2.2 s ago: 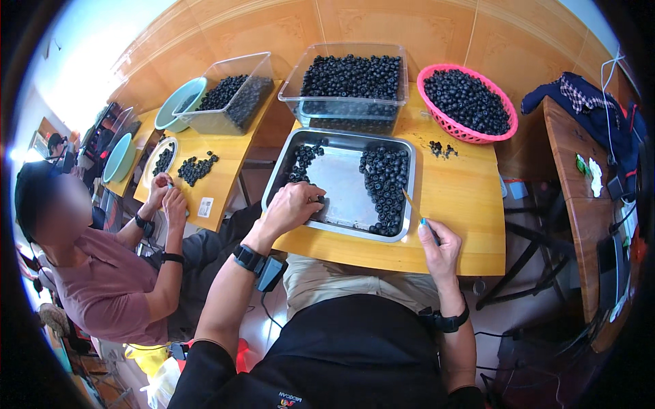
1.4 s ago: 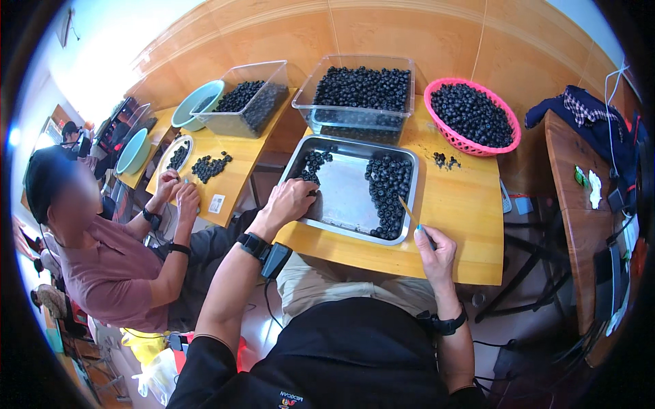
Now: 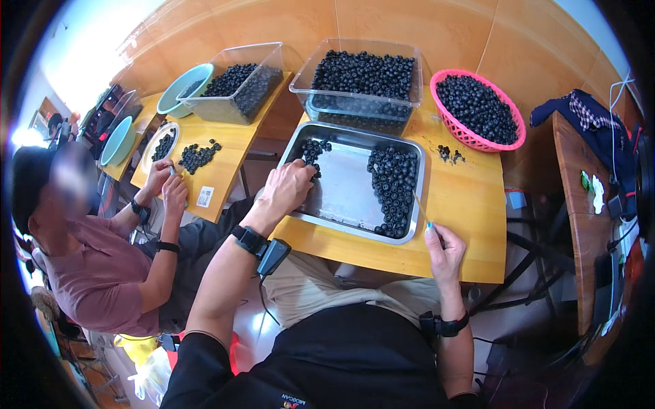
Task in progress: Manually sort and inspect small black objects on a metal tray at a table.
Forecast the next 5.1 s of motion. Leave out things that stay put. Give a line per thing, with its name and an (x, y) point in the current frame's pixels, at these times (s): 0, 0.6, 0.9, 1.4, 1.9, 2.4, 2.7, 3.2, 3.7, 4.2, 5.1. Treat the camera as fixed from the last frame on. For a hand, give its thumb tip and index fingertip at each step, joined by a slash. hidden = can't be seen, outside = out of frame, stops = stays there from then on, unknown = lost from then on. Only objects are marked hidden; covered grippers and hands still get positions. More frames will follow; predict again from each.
small knife with blue handle: (428, 222) (430, 222) (430, 223) (430, 225) (428, 226) (429, 226) (430, 226) (433, 223) (414, 214) (413, 215) (407, 222)
small black berry: hidden hidden hidden hidden (387, 191) (376, 185) (376, 193) (381, 198) (402, 228) (393, 219) (382, 221)
left hand: (310, 185)/(312, 175) (316, 182)/(316, 174) (366, 212)/(369, 202) (380, 198)/(388, 184) (382, 197)/(386, 187) (372, 187)/(376, 187) (372, 194)/(378, 188) (372, 199)/(377, 197) (392, 224)/(398, 221) (383, 220)/(391, 212) (374, 221)/(380, 213)
right hand: (427, 231)/(427, 228) (429, 231)/(431, 227) (428, 231)/(429, 227) (427, 234)/(428, 230) (426, 234)/(427, 230) (427, 234)/(427, 231) (428, 234)/(429, 230) (429, 232)/(430, 229) (404, 225)/(405, 216) (406, 223)/(408, 217) (409, 227)/(410, 219)

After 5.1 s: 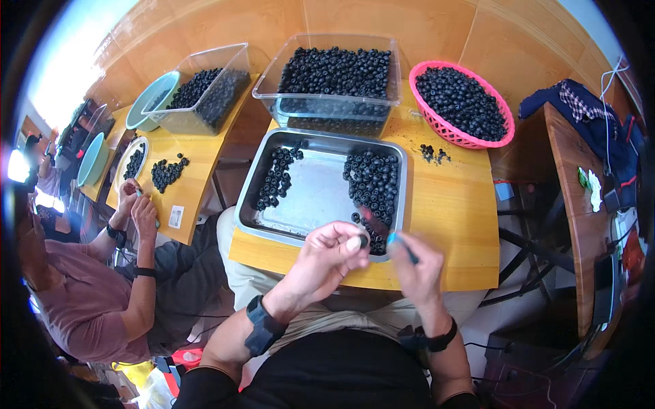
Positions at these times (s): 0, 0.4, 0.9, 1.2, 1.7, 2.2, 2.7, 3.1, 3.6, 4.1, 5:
small knife with blue handle: (391, 236) (405, 232) (411, 230) (418, 230) (420, 233) (420, 234) (410, 235) (391, 241) (383, 246) (396, 238) (410, 237)
small black berry: (362, 240) (350, 238) (289, 214) hidden hidden hidden hidden hidden hidden hidden hidden
small black berry: (355, 217) (355, 217) (355, 217) (355, 217) (358, 220) (352, 216) (358, 218) (362, 219) (362, 220) (361, 224) (287, 218)
left hand: (353, 241)/(360, 231) (346, 242)/(347, 234) (285, 216)/(287, 210) (332, 217)/(333, 207) (351, 226)/(353, 219) (353, 224)/(356, 214) (350, 223)/(354, 213) (349, 219)/(355, 213) (348, 225)/(356, 216) (347, 225)/(355, 220) (288, 220)/(287, 212)
right hand: (393, 242)/(394, 232) (405, 241)/(404, 233) (414, 237)/(411, 234) (420, 237)/(417, 235) (421, 240)/(418, 236) (421, 240)/(417, 237) (413, 243)/(409, 239) (392, 248)/(391, 243) (382, 254)/(384, 243) (395, 247)/(398, 238) (413, 246)/(412, 240)

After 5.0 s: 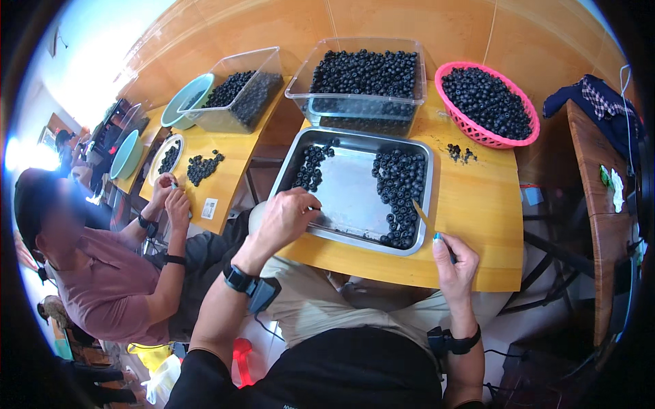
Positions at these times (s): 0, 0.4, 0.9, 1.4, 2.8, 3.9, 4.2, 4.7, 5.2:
small knife with blue handle: (434, 233) (443, 234) (444, 235) (445, 236) (446, 236) (434, 237) (423, 239) (413, 244) (437, 233)
small black berry: (316, 210) (303, 204) hidden hidden hidden hidden hidden hidden hidden
small black berry: hidden hidden hidden hidden (381, 200) (390, 211) (392, 214) (391, 218) (393, 233)
left hand: (317, 213)/(317, 205) (303, 211)/(305, 202) (305, 203)/(307, 200) (371, 205)/(373, 192) (373, 202)/(378, 196) (377, 212)/(385, 202) (380, 214)/(388, 205) (379, 220)/(388, 213) (381, 234)/(390, 228)
right hand: (436, 241)/(436, 237) (444, 241)/(443, 237) (445, 242)/(444, 238) (448, 243)/(445, 239) (447, 244)/(444, 240) (435, 245)/(433, 242) (421, 246)/(421, 243) (413, 252)/(416, 245) (436, 240)/(438, 233)

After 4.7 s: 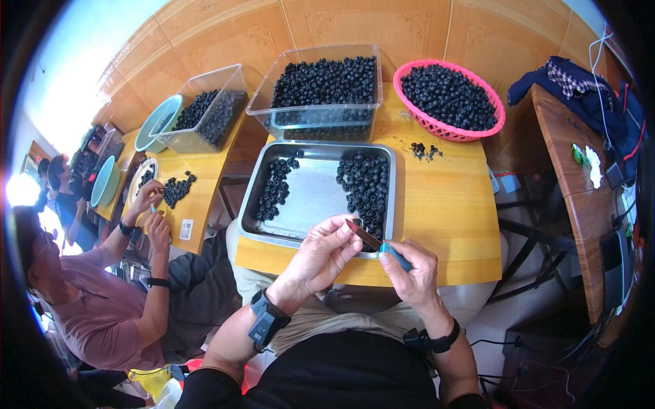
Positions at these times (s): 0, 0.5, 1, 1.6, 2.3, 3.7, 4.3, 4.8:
small knife with blue handle: (381, 246) (405, 233) (379, 250) (396, 238) (413, 235) (407, 239) (380, 247) (373, 252)
small black berry: (356, 223) (357, 238) (349, 237) (284, 225) hidden hidden hidden hidden
small black berry: hidden hidden hidden hidden hidden (315, 206) (339, 224) (343, 232)
left hand: (344, 227)/(352, 219) (346, 240)/(354, 233) (339, 236)/(349, 227) (287, 228)/(287, 222) (334, 223)/(336, 211) (314, 209)/(315, 200) (329, 227)/(335, 218) (331, 236)/(338, 225)
right hand: (381, 255)/(385, 247) (404, 240)/(406, 233) (379, 261)/(383, 248) (397, 246)/(400, 239) (413, 242)/(416, 236) (408, 246)/(408, 241) (379, 254)/(382, 245) (372, 261)/(378, 249)

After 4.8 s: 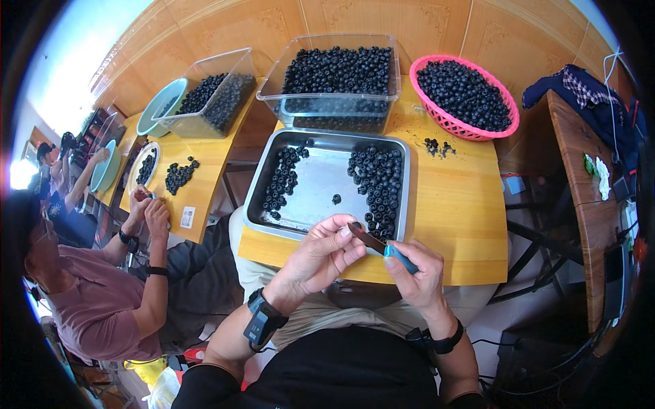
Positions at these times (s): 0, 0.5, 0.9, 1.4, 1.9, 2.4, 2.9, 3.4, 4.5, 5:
small knife with blue handle: (385, 249) (417, 227) (412, 232) (418, 233) (425, 234) (417, 237) (395, 247) (411, 237) (429, 237) (430, 238)
small black berry: (355, 227) (351, 242) (326, 230) (299, 219) hidden hidden hidden hidden hidden hidden
small black berry: (337, 198) (337, 198) (337, 198) (337, 198) (337, 198) (355, 205) (366, 217) (375, 245) hidden hidden
left hand: (342, 231)/(350, 219) (337, 241)/(347, 233) (326, 234)/(327, 227) (297, 220)/(298, 214) (335, 205)/(334, 196) (352, 217)/(356, 205) (355, 220)/(359, 214) (361, 246)/(366, 239) (290, 215)/(292, 205) (294, 209)/(296, 199)
right hand: (384, 258)/(389, 246) (416, 233)/(414, 229) (412, 240)/(413, 233) (418, 241)/(419, 236) (425, 241)/(425, 235) (419, 244)/(420, 238) (396, 254)/(399, 244) (410, 245)/(408, 239) (430, 245)/(427, 240) (430, 245)/(428, 241)

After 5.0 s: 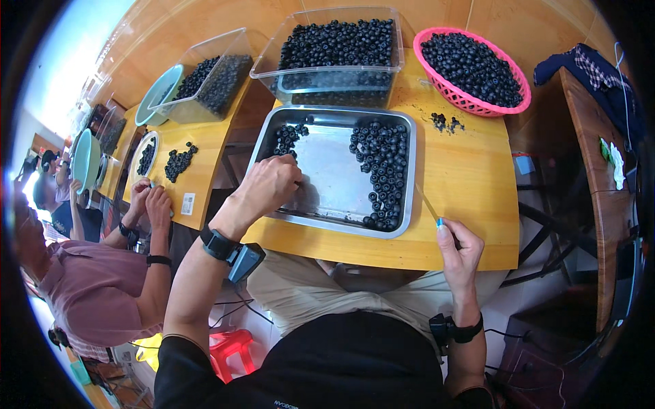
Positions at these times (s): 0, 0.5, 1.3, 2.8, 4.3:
small knife with blue handle: (438, 220) (439, 221) (438, 222) (402, 230) (411, 228)
small black berry: hidden hidden (364, 197) (373, 202) (368, 224)
left hand: (295, 190)/(297, 179) (363, 201)/(368, 191) (364, 204)/(367, 196) (361, 203)/(373, 199) (356, 219)/(366, 217)
right hand: (438, 227)/(436, 223) (441, 228)/(439, 224) (440, 229)/(437, 224) (400, 240)/(406, 226) (410, 239)/(413, 226)

